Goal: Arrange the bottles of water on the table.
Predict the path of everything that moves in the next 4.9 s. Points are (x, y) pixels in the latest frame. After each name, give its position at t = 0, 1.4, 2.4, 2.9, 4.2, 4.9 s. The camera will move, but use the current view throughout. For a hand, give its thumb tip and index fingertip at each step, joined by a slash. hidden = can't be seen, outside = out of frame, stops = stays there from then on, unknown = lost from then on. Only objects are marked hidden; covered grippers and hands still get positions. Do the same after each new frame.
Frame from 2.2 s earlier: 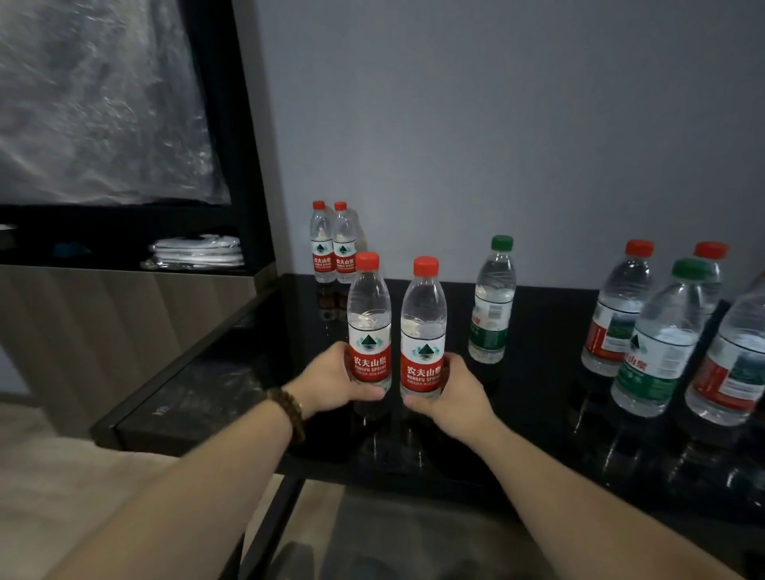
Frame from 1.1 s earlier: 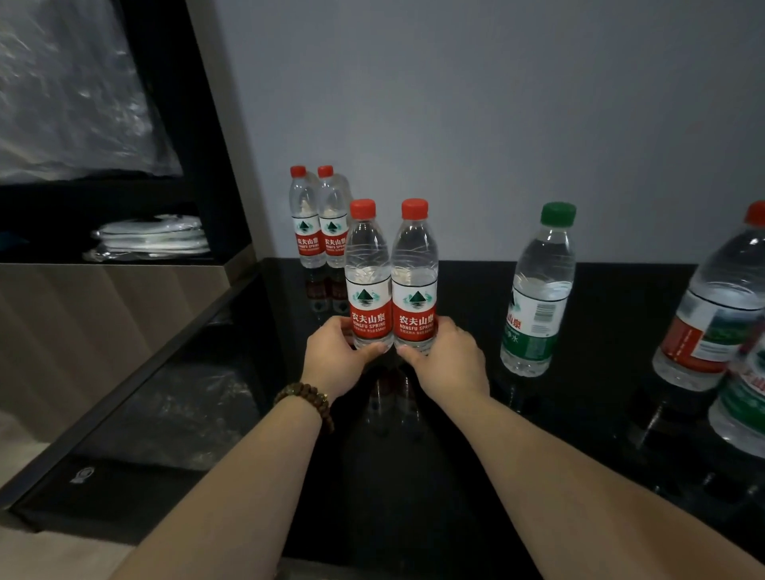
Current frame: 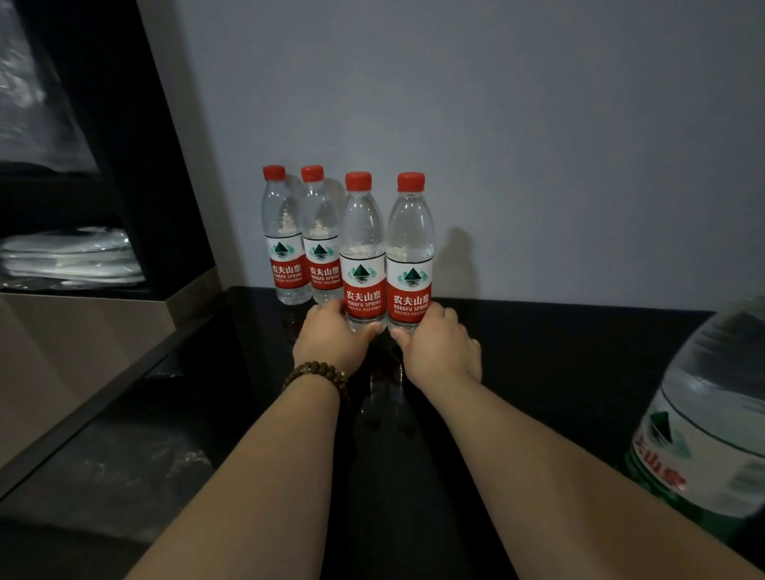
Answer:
red-capped water bottle: (362, 254) (359, 235) (361, 235) (372, 201) stops
red-capped water bottle: (409, 254) (400, 234) (401, 236) (413, 216) stops
left hand: (385, 324)/(358, 306) (373, 293)/(343, 292) (368, 300)/(344, 301) (261, 291)/(231, 298) outside outside
right hand: (394, 329)/(428, 309) (387, 299)/(417, 290) (382, 301)/(415, 289) (362, 297)/(364, 288) unknown

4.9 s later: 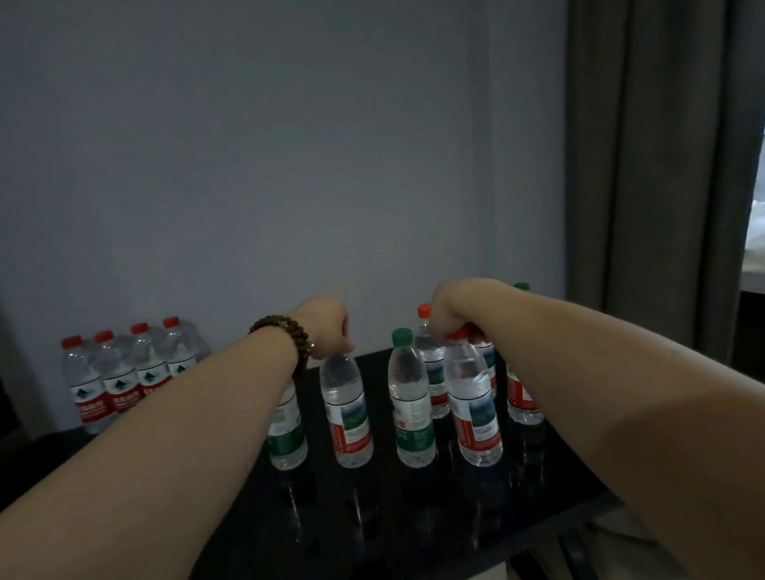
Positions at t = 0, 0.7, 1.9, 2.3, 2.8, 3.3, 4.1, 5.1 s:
red-capped water bottle: (345, 404) (159, 495) (141, 488) (148, 487) (147, 487) (148, 481) (163, 445) (203, 372)
red-capped water bottle: (472, 397) (251, 472) (193, 470) (196, 466) (221, 460) (218, 455) (210, 435) (236, 365)
left hand: (353, 343)/(341, 341) (153, 419)/(147, 408) (139, 421)/(108, 422) (146, 414)/(126, 403) (151, 389)/(120, 416) (94, 429)/(90, 444) (191, 509)/(156, 499) (219, 415)/(197, 413)
right hand: (449, 334)/(460, 333) (247, 399)/(255, 394) (176, 416)/(191, 402) (177, 397)/(198, 393) (210, 380)/(221, 383) (180, 419)/(236, 395) (204, 511)/(245, 476) (227, 424)/(260, 400)

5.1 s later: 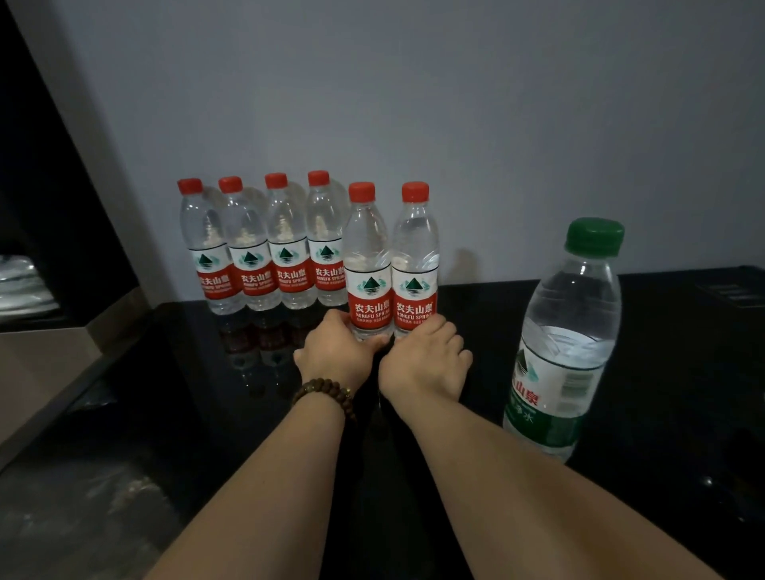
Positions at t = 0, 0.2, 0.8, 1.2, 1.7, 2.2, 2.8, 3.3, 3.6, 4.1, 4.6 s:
red-capped water bottle: (367, 263) (369, 252) (365, 238) (364, 238) (363, 237) (365, 239) (393, 204) stops
red-capped water bottle: (415, 262) (414, 250) (405, 237) (404, 235) (403, 234) (403, 236) (442, 201) stops
left hand: (388, 331)/(352, 319) (391, 316)/(361, 305) (380, 299)/(356, 298) (381, 295)/(356, 300) (375, 294)/(359, 305) (370, 297)/(359, 303) (266, 336)/(237, 353) (734, 102)/(642, 142) outside outside outside
right hand: (396, 345)/(442, 320) (394, 328)/(439, 304) (392, 306)/(424, 290) (392, 299)/(419, 285) (392, 296)/(418, 283) (391, 301)/(418, 286) (344, 287)/(350, 284) outside outside outside outside

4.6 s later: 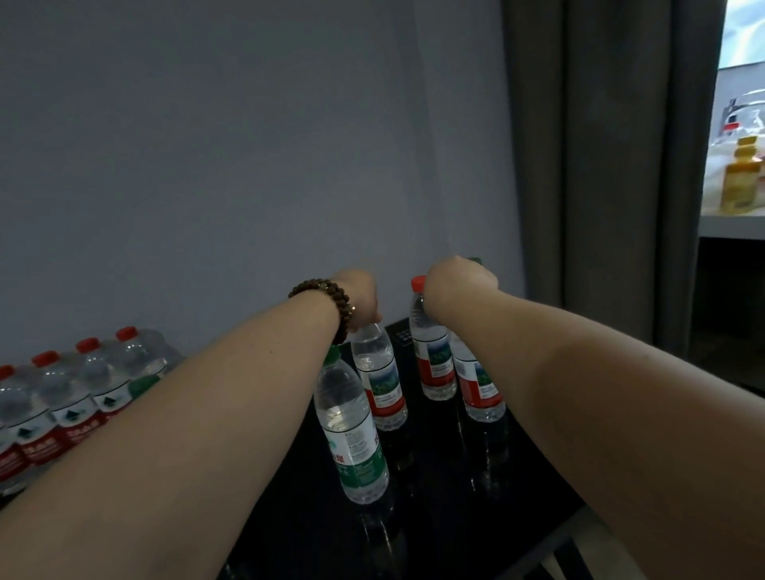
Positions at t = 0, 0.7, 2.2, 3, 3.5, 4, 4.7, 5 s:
red-capped water bottle: (378, 372) (215, 312) outside outside outside outside (92, 486) (127, 434)
red-capped water bottle: (476, 368) (396, 309) outside outside (154, 579) (184, 550) (232, 424) (233, 394)
left hand: (379, 315)/(364, 315) (188, 193)/(196, 204) (29, 515)/(9, 515) outside/(5, 534) (49, 556)/(31, 518) (39, 559)/(41, 490) (89, 451)/(89, 412) (124, 410)/(127, 376)
right hand: (446, 299)/(449, 296) (366, 187)/(361, 202) (59, 481)/(113, 479) (120, 492)/(110, 482) (104, 494)/(141, 468) (155, 474)/(175, 445) (228, 369)/(221, 368) (213, 356)/(220, 340)

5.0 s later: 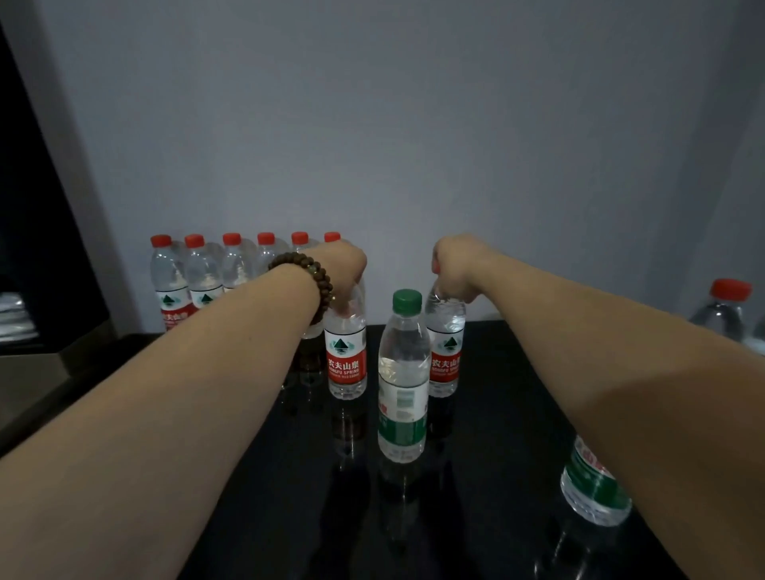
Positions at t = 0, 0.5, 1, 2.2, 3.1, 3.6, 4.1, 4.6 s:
red-capped water bottle: (345, 336) (365, 304) (365, 292) (366, 284) hidden hidden hidden (432, 266)
red-capped water bottle: (445, 336) (411, 292) (402, 290) (395, 280) (405, 263) (411, 252) stops
red-capped water bottle: (723, 311) (723, 311) (723, 311) (723, 311) (723, 311) (724, 372) (704, 327) (617, 133)
left hand: (345, 312)/(348, 280) (372, 282)/(368, 256) (373, 270)/(369, 250) (372, 265)/(365, 230) (723, 252)/(677, 249) outside/(759, 271) (739, 257)/(700, 250) outside
right hand: (439, 290)/(443, 276) (417, 259)/(415, 254) (406, 251)/(403, 246) (390, 246)/(403, 226) outside outside outside outside

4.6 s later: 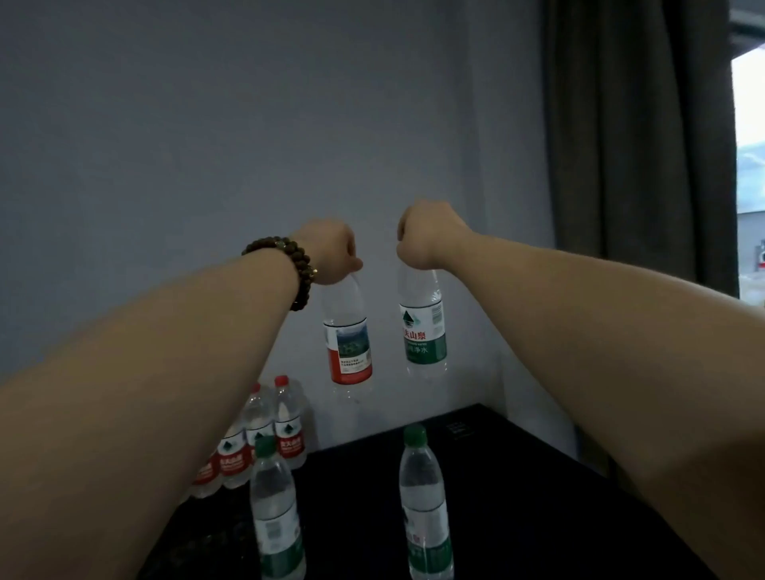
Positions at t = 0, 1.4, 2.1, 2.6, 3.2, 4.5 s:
red-capped water bottle: (347, 331) outside outside outside (324, 450) (316, 426)
green-capped water bottle: (422, 315) (367, 558) (365, 566) (361, 553) (378, 433) (340, 417)
left hand: (360, 259)/(346, 261) (303, 496)/(303, 486) (308, 514)/(299, 503) (311, 515)/(290, 498) (328, 404)/(315, 395) (319, 412)/(310, 389)
right hand: (410, 240)/(406, 244) (356, 481)/(360, 465) (344, 490)/(367, 471) (351, 480)/(357, 461) (369, 386)/(375, 376) (337, 417)/(326, 373)

